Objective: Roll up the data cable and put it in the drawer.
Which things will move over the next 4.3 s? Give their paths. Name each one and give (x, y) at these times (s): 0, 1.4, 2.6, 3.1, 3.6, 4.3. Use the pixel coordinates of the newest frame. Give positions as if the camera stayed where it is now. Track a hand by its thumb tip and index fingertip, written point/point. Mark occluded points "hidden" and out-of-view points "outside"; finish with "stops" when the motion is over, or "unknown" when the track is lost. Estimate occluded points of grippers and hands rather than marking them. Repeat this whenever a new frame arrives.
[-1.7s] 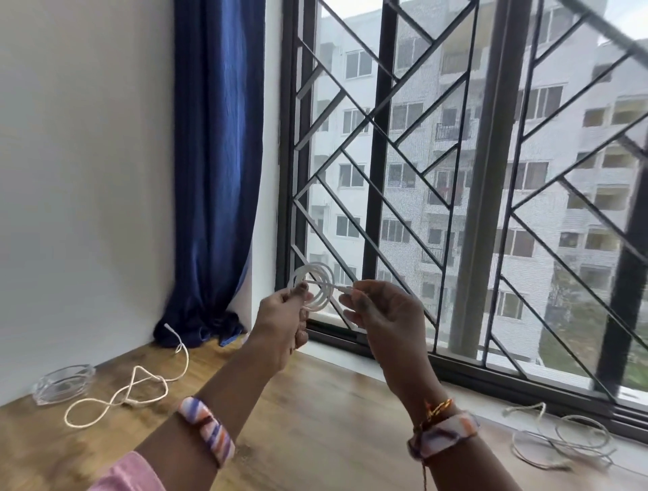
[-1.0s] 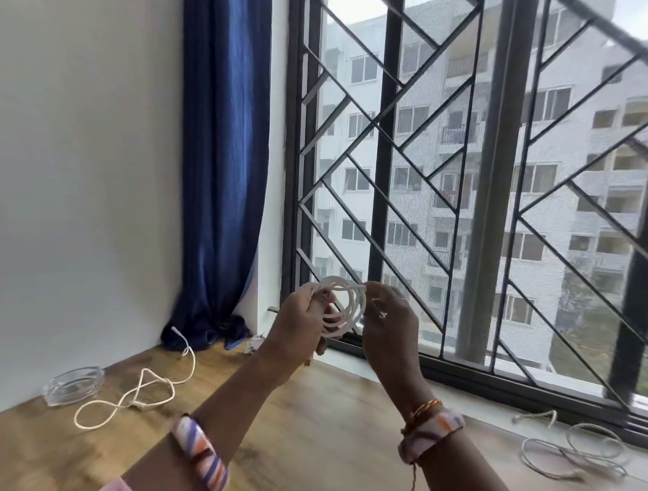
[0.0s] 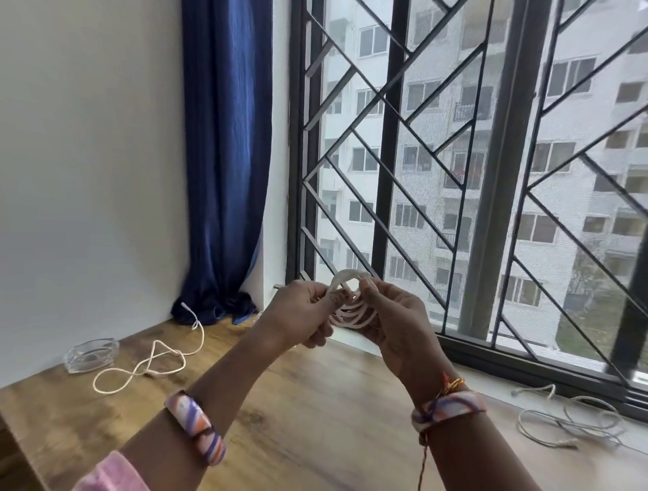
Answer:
white data cable: (351, 300) (391, 304) (443, 316) (441, 311) (435, 324) (424, 314)
left hand: (353, 287)/(346, 305) (378, 286)/(383, 292) (451, 327)/(433, 295) (432, 319)/(431, 294) (422, 321)/(410, 312) (421, 330)/(401, 328)
right hand: (357, 282)/(348, 284) (393, 291)/(384, 294) (408, 303)/(413, 313) (408, 301)/(407, 303) (396, 326)/(400, 318) (406, 295)/(401, 302)

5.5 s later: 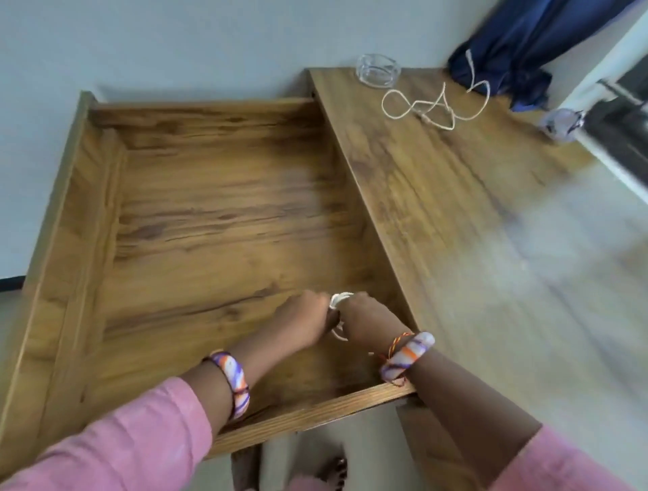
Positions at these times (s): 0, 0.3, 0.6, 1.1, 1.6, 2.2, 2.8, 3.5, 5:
white data cable: (340, 312) (364, 333) (363, 342) (362, 357) (361, 355) (372, 363) hidden hidden hidden
left hand: (336, 306)/(323, 306) (354, 319)/(352, 312) (357, 328)/(362, 336) (353, 341)/(365, 344) (349, 329)/(354, 322) (470, 332)/(473, 308) outside outside unknown
right hand: (332, 324)/(327, 317) (376, 341)/(373, 325) (382, 335)/(378, 345) (377, 346)/(379, 351) (415, 322)/(393, 323) (499, 337)/(469, 322) outside outside unknown

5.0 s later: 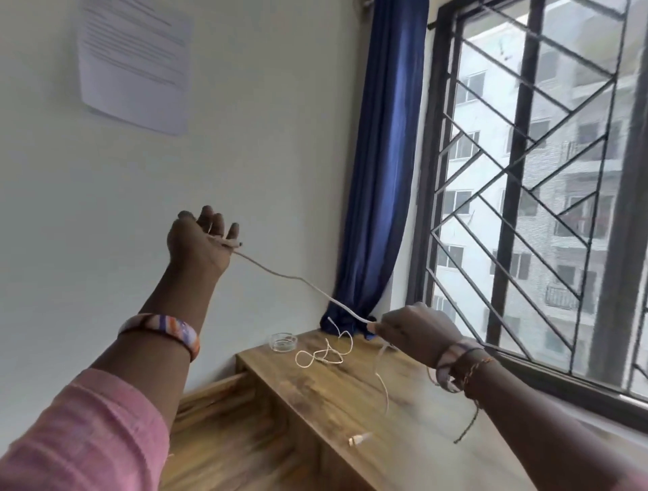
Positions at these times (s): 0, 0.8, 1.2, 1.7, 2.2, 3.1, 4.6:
white data cable: (324, 294) (342, 304) (366, 398) (417, 347) (352, 318) (428, 254) (539, 251)
left hand: (194, 216)/(203, 206) (105, 235)/(137, 230) (254, 228)/(272, 240) (326, 243)/(333, 234) (297, 226)/(303, 216) (341, 213)/(335, 208) (490, 200)/(503, 205)
right hand: (366, 319)/(392, 335) (490, 341)/(479, 349) (481, 378)/(474, 387) (402, 321)/(392, 333) (354, 267)/(322, 295) (429, 264)/(421, 264) (543, 260)/(547, 277)

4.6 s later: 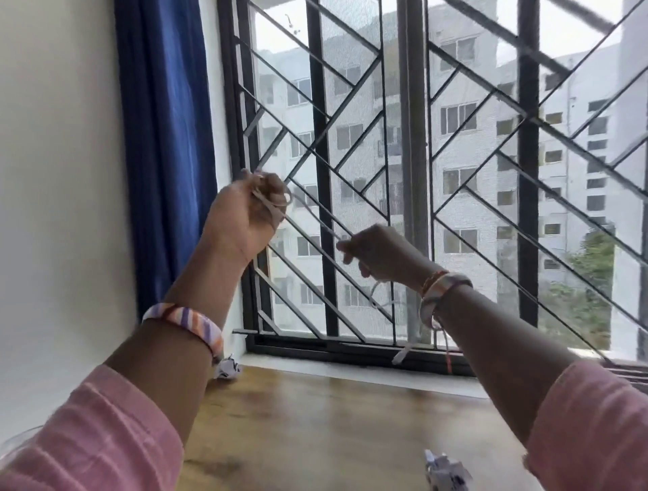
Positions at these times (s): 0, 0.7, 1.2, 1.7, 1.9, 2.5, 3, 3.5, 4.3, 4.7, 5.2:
white data cable: (329, 232) (342, 278) (347, 280) (364, 275) (393, 270) (409, 232) (455, 266) (429, 270) (416, 269) (434, 258) (437, 267)
left hand: (258, 169)/(266, 173) (271, 268)/(263, 262) (228, 277)/(227, 290) (228, 209)/(229, 213) (324, 285)/(319, 285) (356, 176)/(364, 177) (465, 233)/(478, 262) (416, 282)/(409, 296) (420, 254)/(409, 256) (441, 268)/(436, 269) (446, 256)/(452, 263)
right hand: (337, 242)/(346, 262) (377, 276)/(354, 259) (439, 293)/(426, 288) (428, 296)/(409, 286) (474, 252)/(456, 245) (476, 271)/(479, 272) (509, 239)/(518, 247) (469, 248)/(460, 246) (427, 270)/(427, 277) (434, 230)/(435, 240) (437, 249)/(412, 248)

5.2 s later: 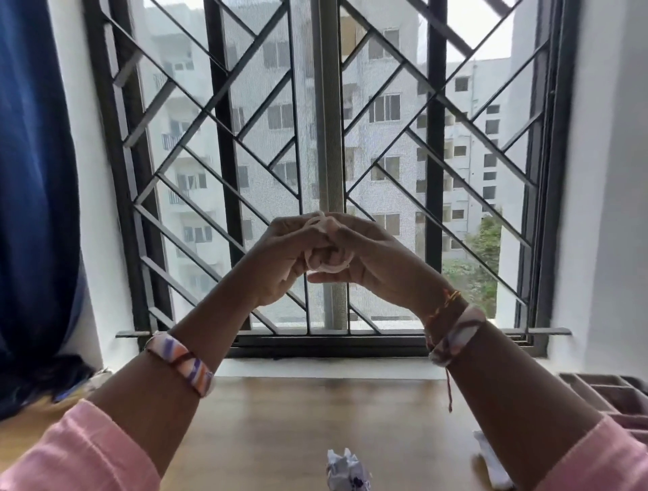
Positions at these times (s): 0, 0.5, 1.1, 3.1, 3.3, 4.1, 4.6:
white data cable: (326, 251) (319, 248) (339, 211) (345, 252) (347, 244) (351, 249) (379, 243)
left hand: (336, 237)/(344, 246) (344, 267)/(344, 265) (355, 215)/(349, 210) (343, 233)/(333, 255) (351, 237)/(337, 260) (353, 235)/(355, 250) (369, 220)/(355, 240)
right hand: (324, 229)/(299, 229) (326, 256)/(314, 232) (337, 208)/(338, 198) (353, 237)/(348, 240) (353, 241)/(349, 243) (356, 240)/(353, 221) (387, 209)/(380, 221)

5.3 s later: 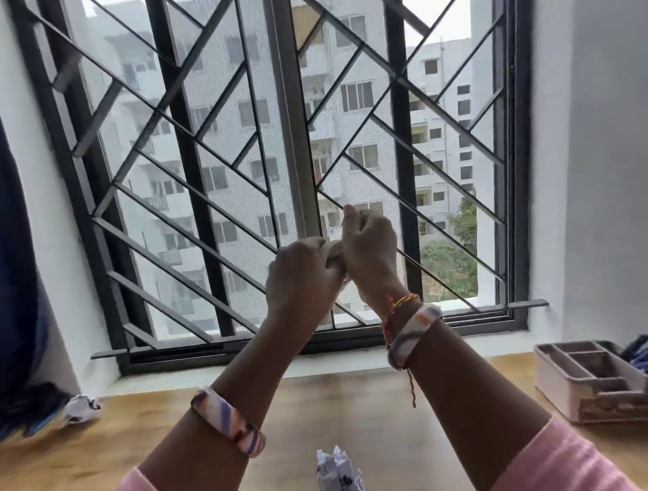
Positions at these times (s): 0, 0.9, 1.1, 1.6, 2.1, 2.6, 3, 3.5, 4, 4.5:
white data cable: (337, 258) (314, 264) (306, 269) (286, 257) (279, 258) (220, 283) (157, 272) (164, 238) (214, 227) (244, 244)
left hand: (344, 249)/(333, 266) (308, 246)/(299, 237) (311, 255)/(304, 250) (297, 245)/(290, 241) (279, 239)/(282, 238) (213, 261)/(224, 266) (130, 252)/(163, 253) (159, 226)/(183, 230) (215, 213)/(231, 223) (248, 253)/(265, 245)
right hand: (346, 200)/(342, 229) (312, 275)/(310, 265) (310, 270)/(316, 246) (296, 240)/(299, 228) (281, 255)/(281, 255) (226, 291)/(211, 275) (167, 271)/(146, 259) (192, 235)/(187, 253) (238, 227)/(226, 224) (269, 201)/(253, 220)

